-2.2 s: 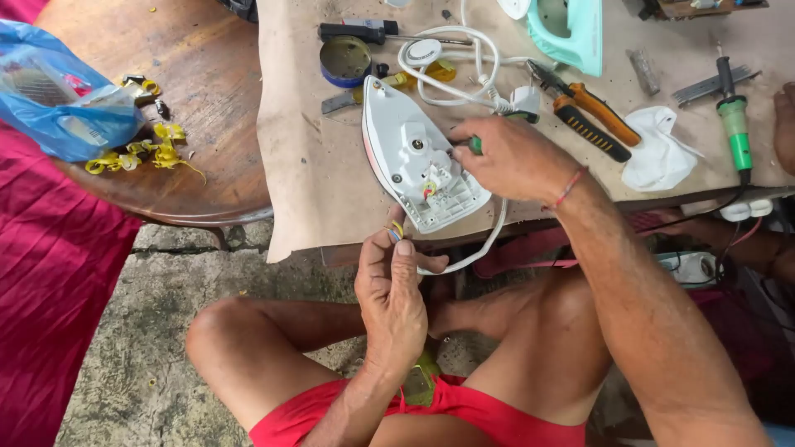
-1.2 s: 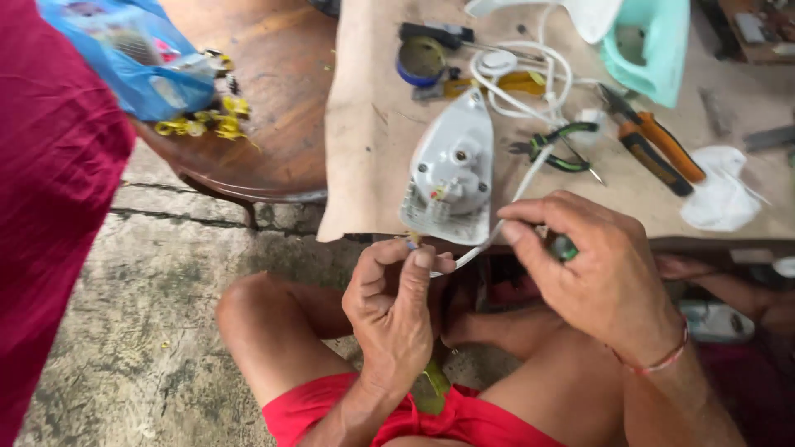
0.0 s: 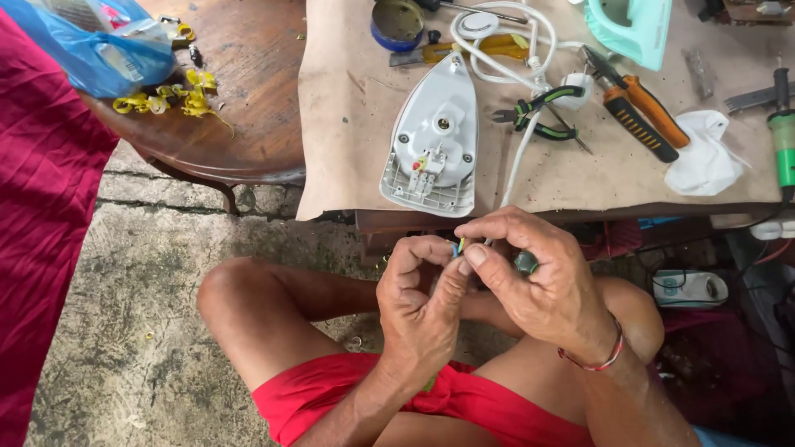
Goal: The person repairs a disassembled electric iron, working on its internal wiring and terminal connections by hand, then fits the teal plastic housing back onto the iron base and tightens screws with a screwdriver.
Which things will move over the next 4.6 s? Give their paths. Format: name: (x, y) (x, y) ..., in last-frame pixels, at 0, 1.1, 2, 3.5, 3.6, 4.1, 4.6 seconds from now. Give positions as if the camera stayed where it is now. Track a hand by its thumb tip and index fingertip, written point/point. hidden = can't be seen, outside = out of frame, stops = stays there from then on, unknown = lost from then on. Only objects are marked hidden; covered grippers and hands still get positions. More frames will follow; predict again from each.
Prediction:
white power cord: (520, 149) (502, 159) (494, 158) (487, 168) stops
green-handled long screwdriver: (525, 262) (495, 263) (486, 254) (497, 226) stops
left hand: (462, 258)/(452, 254) (437, 260)/(434, 264) (415, 253)/(422, 264) (408, 221)/(415, 215) stops
right hand: (471, 250)/(459, 237) (450, 244)/(444, 240) (438, 240)/(431, 238) (467, 199)/(461, 187) (467, 200)/(460, 191) stops

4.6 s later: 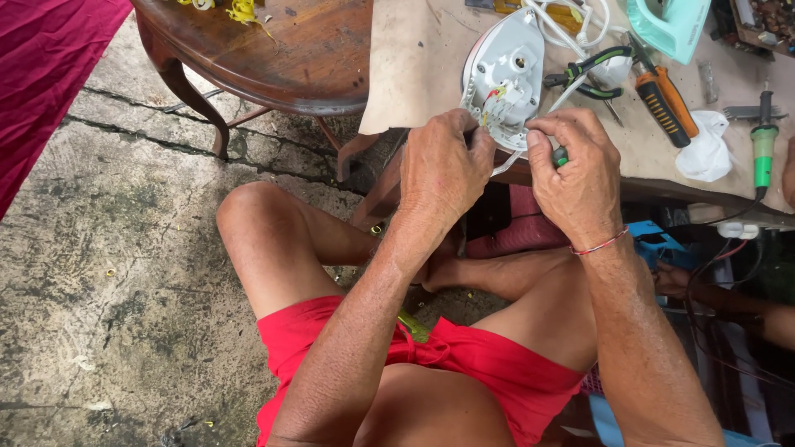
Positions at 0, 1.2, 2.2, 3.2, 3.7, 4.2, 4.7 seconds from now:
white electric iron base: (504, 78) (521, 78) (527, 67) (524, 76) (513, 80) (528, 74) (534, 60)
white power cord: (570, 89) (581, 84) (585, 72) (589, 78) (584, 81) (590, 74) (588, 61)
green-handled long screwdriver: (559, 155) (553, 150) (563, 147) outside (684, 43) (654, 66) (661, 50)
thin metal precision screwdriver: (611, 108) (611, 108) (611, 108) (611, 108) (611, 108) (611, 118) (644, 143)
left hand: (482, 132)/(481, 132) (484, 121)/(477, 122) (476, 116)/(484, 120) (474, 119)/(475, 113) (464, 125)/(469, 119) (482, 118)/(480, 112) (483, 108)/(483, 108)
right hand: (537, 129)/(531, 123) (535, 129)/(531, 122) (536, 129)/(532, 118) (629, 160)/(608, 151) (636, 135)/(637, 142) (616, 135)/(622, 114) (668, 181)/(649, 163)

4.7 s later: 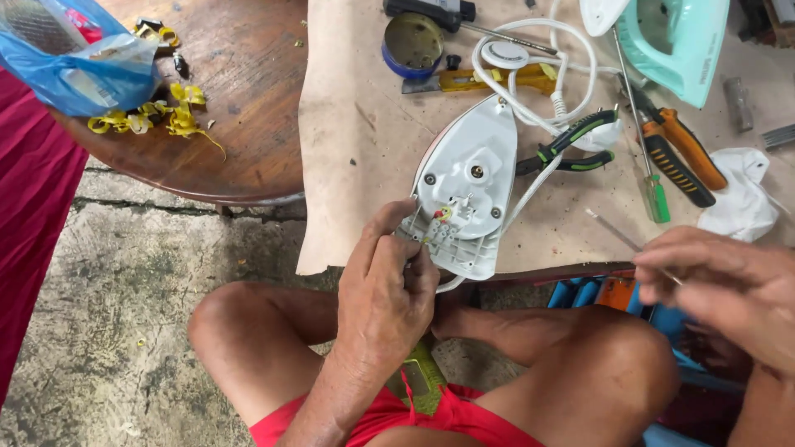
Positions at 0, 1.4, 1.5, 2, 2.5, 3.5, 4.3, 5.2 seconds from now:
white power cord: (534, 185) (522, 123) (526, 128) (545, 171) (525, 136) stops
thin metal precision screwdriver: (634, 246) (471, 207) (511, 199) (514, 216) (478, 221) (465, 219) stops
right hand: (670, 293)/(643, 269) (456, 212)/(458, 195) (494, 215)/(543, 153) (534, 236)/(506, 203) (462, 221)/(462, 218) (443, 222)/(449, 222) (450, 228)/(454, 216) (447, 223)/(456, 214)

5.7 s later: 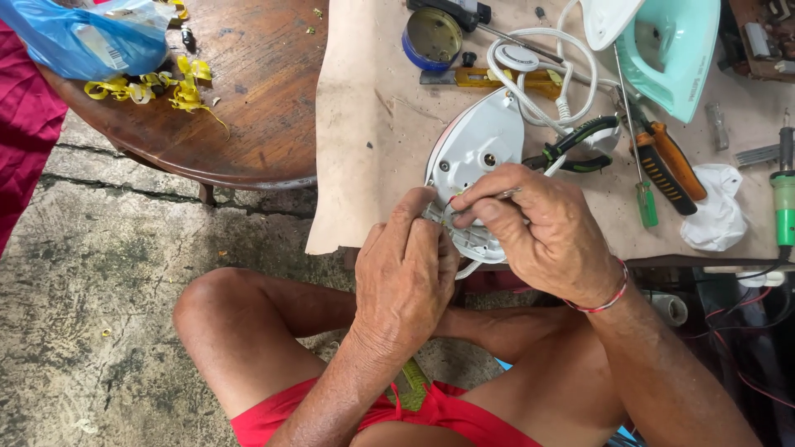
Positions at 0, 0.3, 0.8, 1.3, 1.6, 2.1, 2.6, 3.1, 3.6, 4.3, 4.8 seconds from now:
white power cord: (555, 164) (559, 163) (557, 163) (559, 164) (559, 165) (559, 162) (559, 163) (562, 130) (543, 193) (551, 195) (550, 190)
thin metal precision screwdriver: (487, 202) (494, 195) (495, 202) (488, 193) (498, 199) (500, 195) (501, 199) (536, 192) (580, 263) (554, 272) (541, 261)
left hand: (431, 233)/(431, 242) (428, 232)/(431, 246) (428, 233)/(430, 244) (430, 234)/(431, 242) (430, 235)/(430, 241) (429, 233)/(431, 240) (430, 232)/(430, 243) (437, 229)/(432, 238) (435, 254)/(427, 233) (435, 251)/(445, 245) (425, 249)/(437, 243)
right hand: (478, 200)/(463, 200) (464, 200)/(478, 197) (486, 200)/(476, 192) (458, 201)/(468, 192) (478, 202)/(475, 200) (482, 205)/(476, 187) (467, 203)/(479, 202) (498, 194)/(509, 191) (561, 255)/(572, 259) (540, 267)/(541, 269) (536, 253)/(528, 258)

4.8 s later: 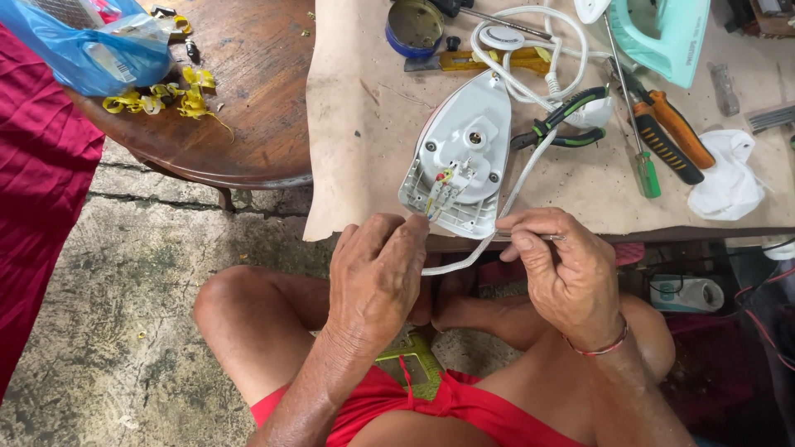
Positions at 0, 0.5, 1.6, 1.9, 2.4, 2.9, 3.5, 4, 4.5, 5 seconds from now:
white power cord: (530, 165) (532, 168) (535, 168) (539, 164) (542, 162) (544, 164) (546, 161) (548, 160) (555, 159) (555, 156)
thin metal precision screwdriver: (527, 237) (522, 238) (520, 229) (521, 226) (523, 218) (521, 220) (522, 218) (521, 218) (523, 218) (517, 222)
left hand: (412, 232)/(423, 225) (431, 231)/(433, 226) (435, 218)/(434, 215) (431, 215)/(434, 214) (433, 221)/(432, 224) (430, 225)/(431, 230) (433, 218)/(431, 225) (430, 217)/(431, 223) (435, 209)/(437, 218) (431, 195)/(433, 207)
right hand: (521, 229)/(515, 235) (508, 229)/(504, 236) (511, 219)/(504, 230) (509, 218)/(503, 230) (512, 212)/(499, 220) (506, 214)/(495, 218) (506, 213)/(493, 214) (509, 214)/(499, 224) (507, 214)/(497, 224) (502, 215)/(495, 224)

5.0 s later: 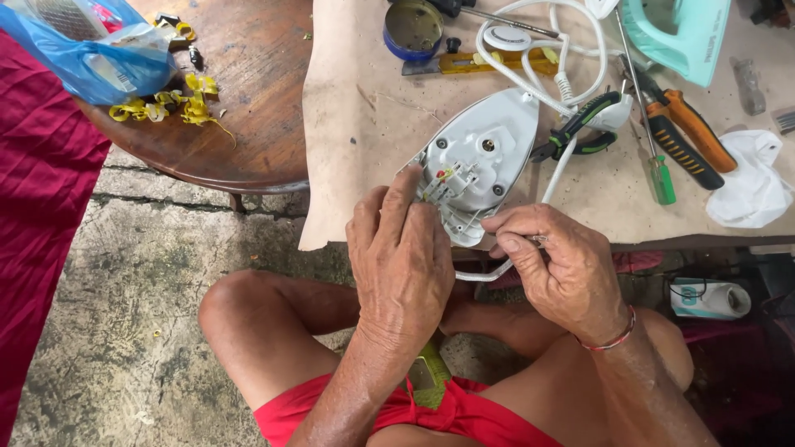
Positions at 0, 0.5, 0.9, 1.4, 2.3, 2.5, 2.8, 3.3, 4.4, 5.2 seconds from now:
white electric iron base: (472, 164) (472, 165) (465, 162) (462, 157) (462, 155) (459, 145) (463, 156) (463, 154) (471, 151) (473, 156)
white power cord: (559, 170) (559, 167) (558, 140) (554, 139) (553, 136) (551, 140) (554, 140) (555, 145) (560, 152) (563, 153)
thin metal precision screwdriver: (519, 238) (518, 236) (527, 190) (482, 175) (471, 180) (470, 176) (475, 177) (474, 191) (478, 182) (488, 174)
right hand: (504, 231)/(497, 240) (504, 230)/(497, 242) (512, 190)/(499, 179) (481, 173)/(464, 170) (448, 186)/(461, 176) (452, 186)/(454, 148) (454, 183)/(462, 181) (476, 187)/(454, 185) (467, 187)/(457, 179) (461, 174)/(477, 177)

